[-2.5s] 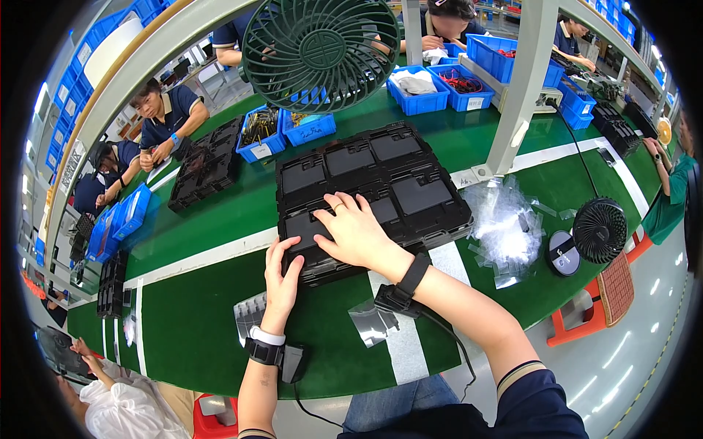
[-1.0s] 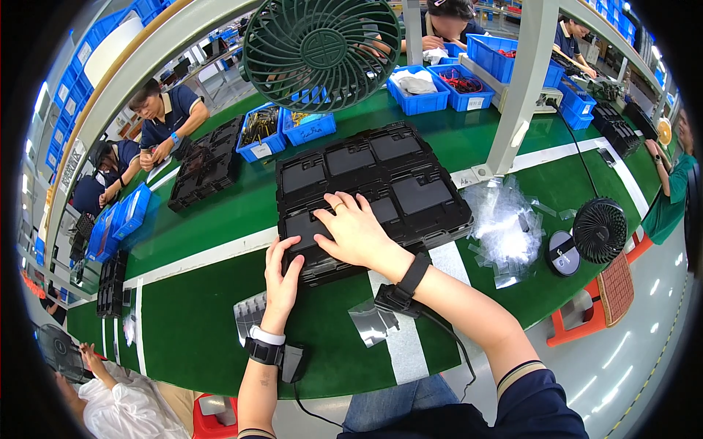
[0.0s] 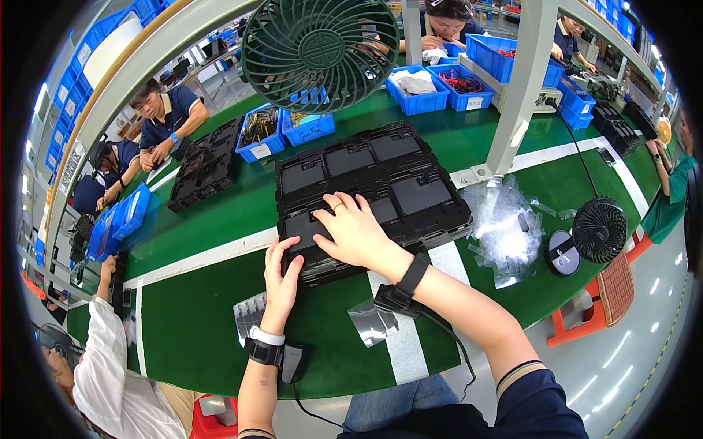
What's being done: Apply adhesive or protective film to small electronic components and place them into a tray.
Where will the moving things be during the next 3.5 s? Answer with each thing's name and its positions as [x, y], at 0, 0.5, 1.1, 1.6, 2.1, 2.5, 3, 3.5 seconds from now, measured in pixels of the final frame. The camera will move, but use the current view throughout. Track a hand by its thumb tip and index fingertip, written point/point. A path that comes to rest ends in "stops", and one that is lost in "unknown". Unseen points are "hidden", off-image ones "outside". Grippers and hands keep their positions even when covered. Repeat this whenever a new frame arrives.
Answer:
left hand: [300, 260]/[296, 240] [303, 259]/[299, 240] outside unknown

